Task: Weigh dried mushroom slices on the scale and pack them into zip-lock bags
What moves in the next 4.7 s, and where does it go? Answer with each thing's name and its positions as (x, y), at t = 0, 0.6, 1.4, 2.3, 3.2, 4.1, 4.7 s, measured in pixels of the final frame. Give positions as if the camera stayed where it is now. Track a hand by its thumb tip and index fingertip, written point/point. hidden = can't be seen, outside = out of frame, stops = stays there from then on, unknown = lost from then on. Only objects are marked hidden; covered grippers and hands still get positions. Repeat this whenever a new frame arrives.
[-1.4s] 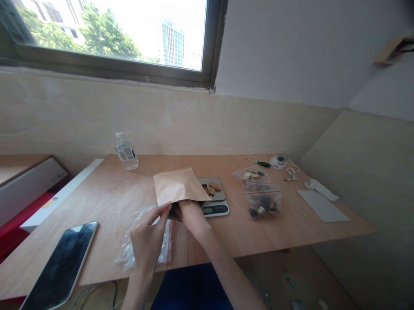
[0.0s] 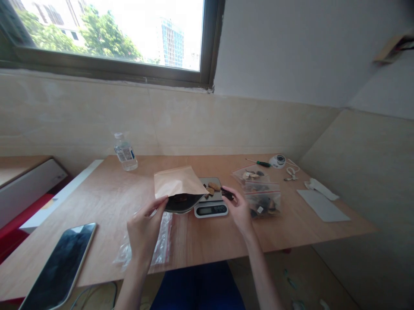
handful of dried mushroom slices: (227, 194) (214, 190) stops
right hand: (222, 197)/(222, 188) (218, 192)/(215, 189) (219, 178)/(218, 177) (219, 180)/(219, 176) (180, 213)/(168, 206) (175, 210)/(172, 202) (201, 195)/(197, 193)

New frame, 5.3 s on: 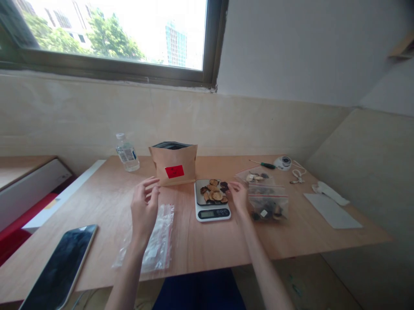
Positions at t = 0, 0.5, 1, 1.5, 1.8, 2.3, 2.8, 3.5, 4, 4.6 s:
clear zip-lock bag: hidden hidden (152, 233) (186, 241) (187, 244) (180, 227) (182, 232) (195, 224) (192, 227) (189, 227)
handful of dried mushroom slices: (217, 194) (217, 194) (217, 194) (217, 194) (217, 194) (217, 194) (217, 194) (221, 188) (192, 208) hidden
left hand: (157, 186)/(157, 180) (167, 231)/(165, 225) (172, 228)/(170, 234) (188, 234)/(187, 240) (188, 236)/(186, 243) (170, 219)/(170, 225) (171, 217)/(172, 219) (186, 208)/(188, 211) (177, 210)/(181, 213) (173, 212)/(177, 214)
right hand: (228, 183)/(228, 183) (231, 200)/(225, 198) (186, 246)/(178, 248) (189, 240)/(186, 243) (191, 246)/(197, 252) (216, 207)/(217, 200) (212, 196)/(214, 187) (217, 185)/(213, 183) (193, 199)/(191, 190) (198, 195)/(200, 191)

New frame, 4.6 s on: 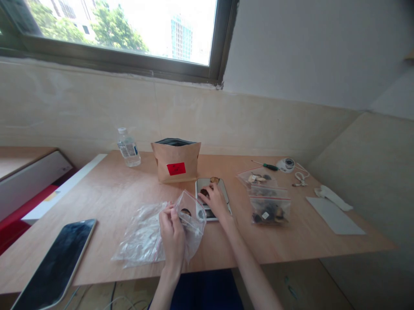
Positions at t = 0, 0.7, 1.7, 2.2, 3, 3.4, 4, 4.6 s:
clear zip-lock bag: (190, 226) (191, 223) (189, 225) (188, 226) (184, 224) (198, 218) (205, 224) (207, 226)
small bunch of dried mushroom slices: (206, 192) (216, 189) hidden hidden hidden hidden hidden hidden
round dried mushroom slice: (215, 180) (215, 180) (215, 180) (215, 183) (189, 214) hidden hidden hidden
right hand: (199, 193)/(201, 189) (219, 175)/(215, 183) (208, 193)/(206, 187) (215, 184)/(212, 180) (204, 221)/(206, 206) (211, 214)/(204, 205) (224, 211)/(221, 211) (231, 211)/(225, 211)

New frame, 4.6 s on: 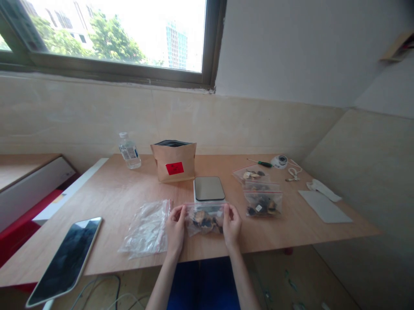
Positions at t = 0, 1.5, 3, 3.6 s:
clear zip-lock bag: (204, 220) (198, 219) (209, 221) (265, 221)
left hand: (185, 206)/(187, 206) (188, 214)/(191, 215) (188, 208)/(193, 214) (172, 192)/(175, 191)
right hand: (226, 205)/(221, 206) (198, 209)/(197, 216) (232, 211)/(226, 215) (275, 205)/(286, 198)

